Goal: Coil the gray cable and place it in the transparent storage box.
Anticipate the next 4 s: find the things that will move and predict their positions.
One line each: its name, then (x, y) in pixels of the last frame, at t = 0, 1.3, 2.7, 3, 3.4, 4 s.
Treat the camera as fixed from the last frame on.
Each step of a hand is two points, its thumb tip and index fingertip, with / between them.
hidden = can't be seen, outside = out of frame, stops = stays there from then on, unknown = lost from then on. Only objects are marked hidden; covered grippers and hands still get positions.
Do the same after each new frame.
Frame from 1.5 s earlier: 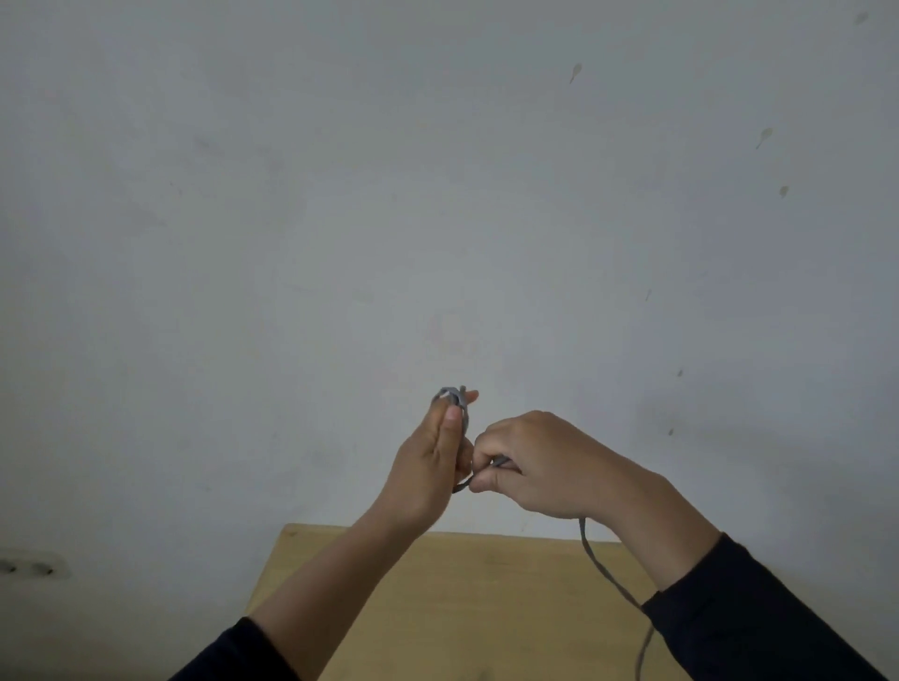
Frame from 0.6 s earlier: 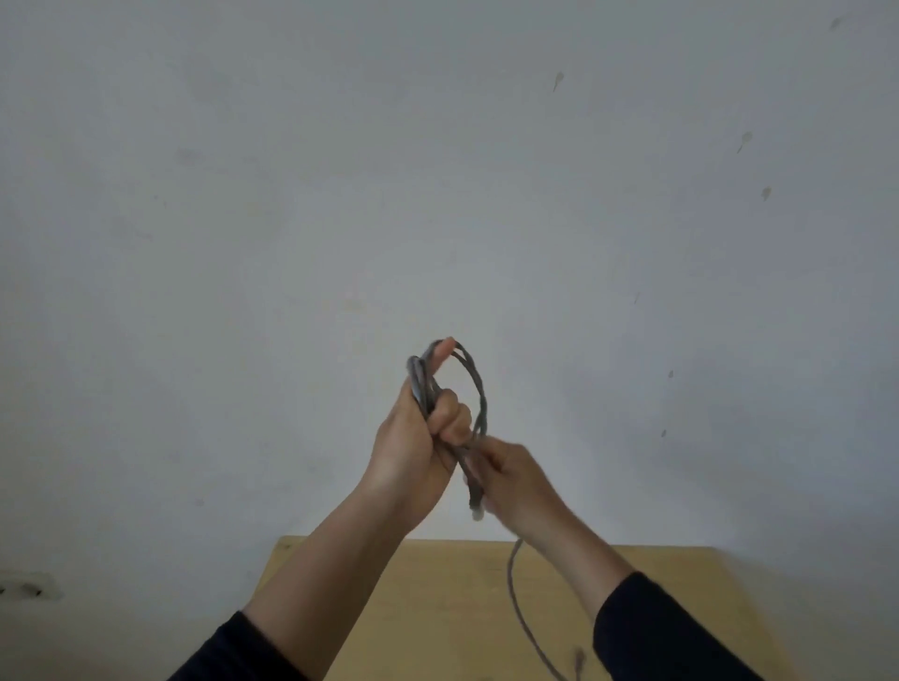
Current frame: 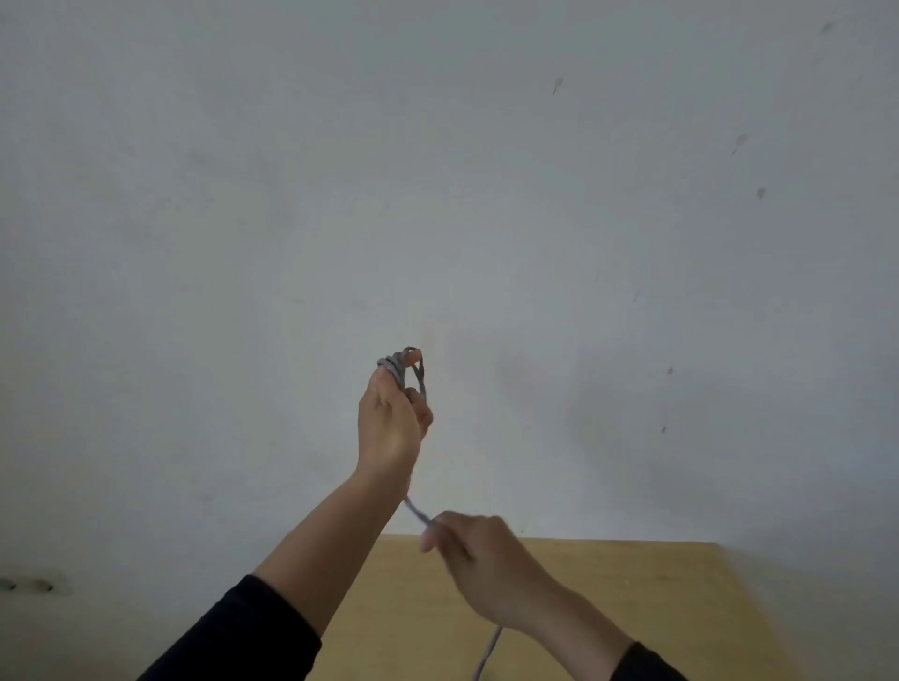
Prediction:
gray network cable: (405, 382) (482, 463) (366, 422) (371, 435) (419, 443) (437, 464)
left hand: (383, 370)/(429, 363) (432, 402)/(469, 431) (334, 387)/(358, 378) (338, 401)/(362, 392) (388, 396)/(415, 394) (407, 412)/(438, 414)
right hand: (434, 520)/(422, 545) (492, 419)/(464, 402) (527, 404)/(501, 426) (568, 377)/(563, 399) (505, 426)/(512, 429) (471, 463)/(440, 430)

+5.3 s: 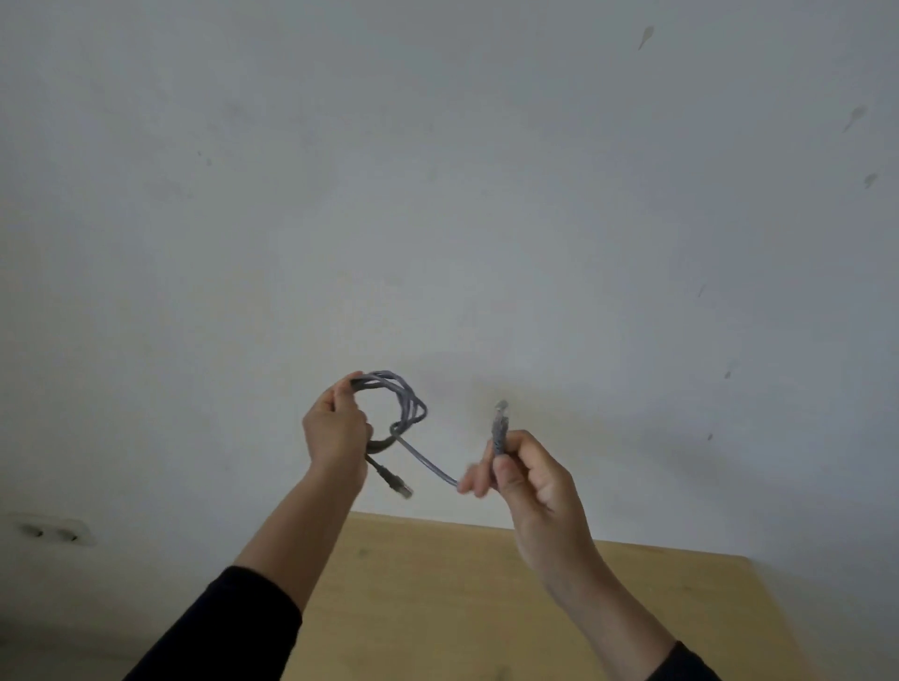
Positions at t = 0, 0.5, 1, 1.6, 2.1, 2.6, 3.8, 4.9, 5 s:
gray network cable: (389, 411) (442, 416) (469, 431) (463, 433) (455, 412) (451, 409) (464, 435) (475, 428) (475, 430)
left hand: (344, 384)/(367, 377) (391, 378)/(419, 365) (422, 394)/(454, 382) (416, 395)/(453, 387) (400, 382)/(438, 374) (397, 381)/(435, 375) (413, 396)/(449, 392) (416, 386)/(465, 395) (424, 388)/(460, 398)
right hand: (494, 453)/(477, 470) (485, 451)/(469, 470) (468, 448)/(458, 450) (456, 456)/(444, 459) (453, 444)/(449, 436) (443, 435)/(430, 429) (486, 417)/(492, 409) (488, 419)/(489, 405) (484, 414)/(504, 390)

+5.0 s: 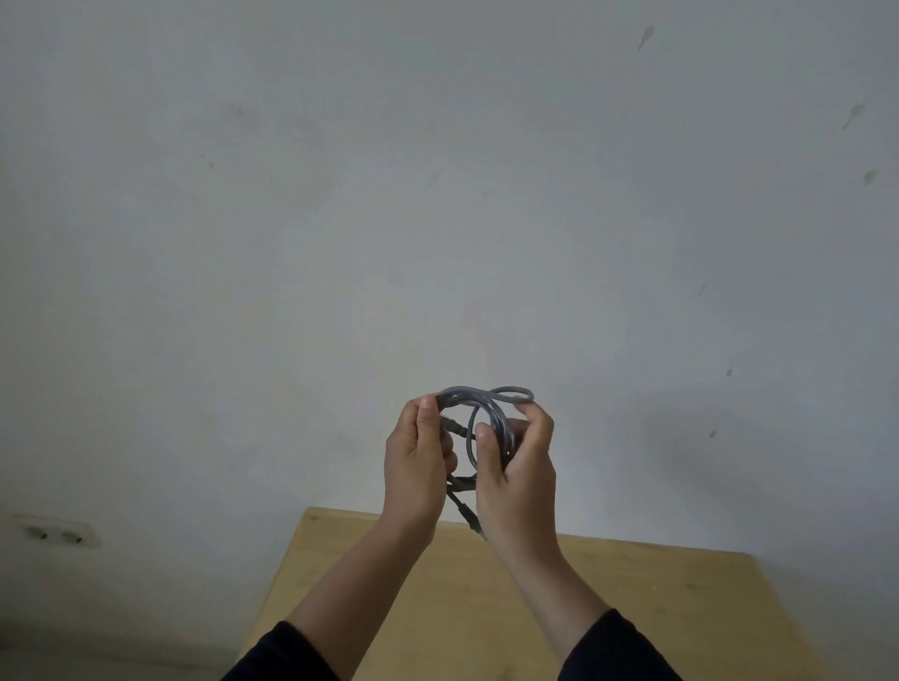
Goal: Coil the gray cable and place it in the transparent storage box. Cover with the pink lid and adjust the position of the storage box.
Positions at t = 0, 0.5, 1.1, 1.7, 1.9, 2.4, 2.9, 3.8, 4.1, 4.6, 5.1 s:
gray network cable: (476, 434) (438, 515) outside outside outside outside outside outside stops
left hand: (426, 392)/(461, 402) (394, 472)/(433, 474) (464, 644)/(488, 639) outside outside outside outside outside outside outside outside
right hand: (485, 418)/(505, 395) (466, 489)/(459, 465) (537, 676)/(533, 644) outside outside outside outside outside outside outside outside

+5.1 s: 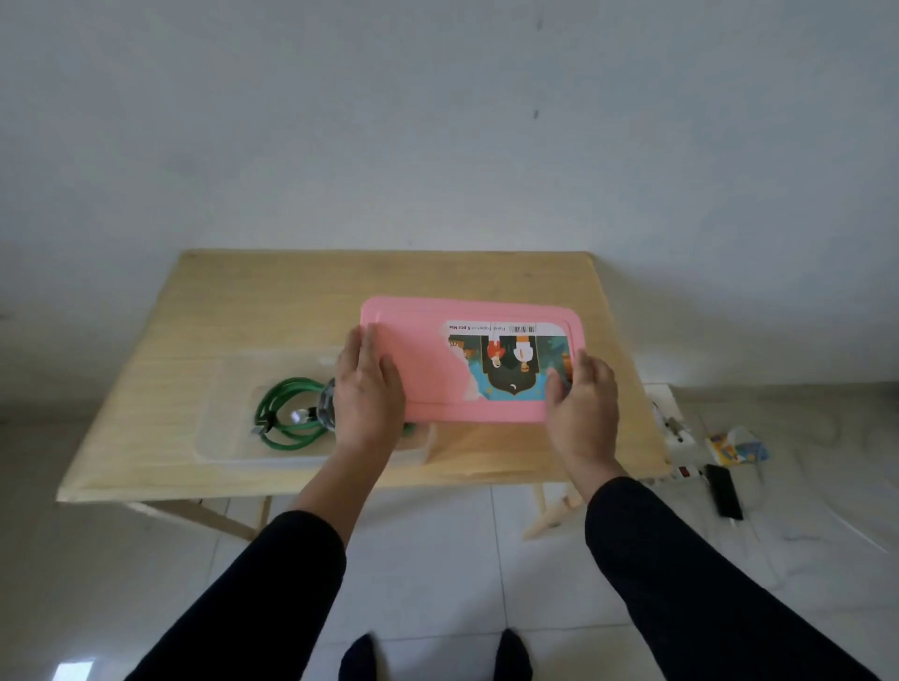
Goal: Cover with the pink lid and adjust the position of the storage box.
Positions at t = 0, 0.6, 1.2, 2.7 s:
pink lid with picture sticker: (472, 359) (320, 409) (314, 403) (350, 242)
transparent storage box: (312, 407) hidden hidden (353, 284)
left hand: (382, 352)/(363, 322) (223, 407)/(215, 380) (220, 417)/(221, 386) (274, 247)/(271, 229)
right hand: (554, 370)/(580, 349) (403, 416)/(431, 393) (398, 414)/(418, 384) (408, 250)/(428, 232)

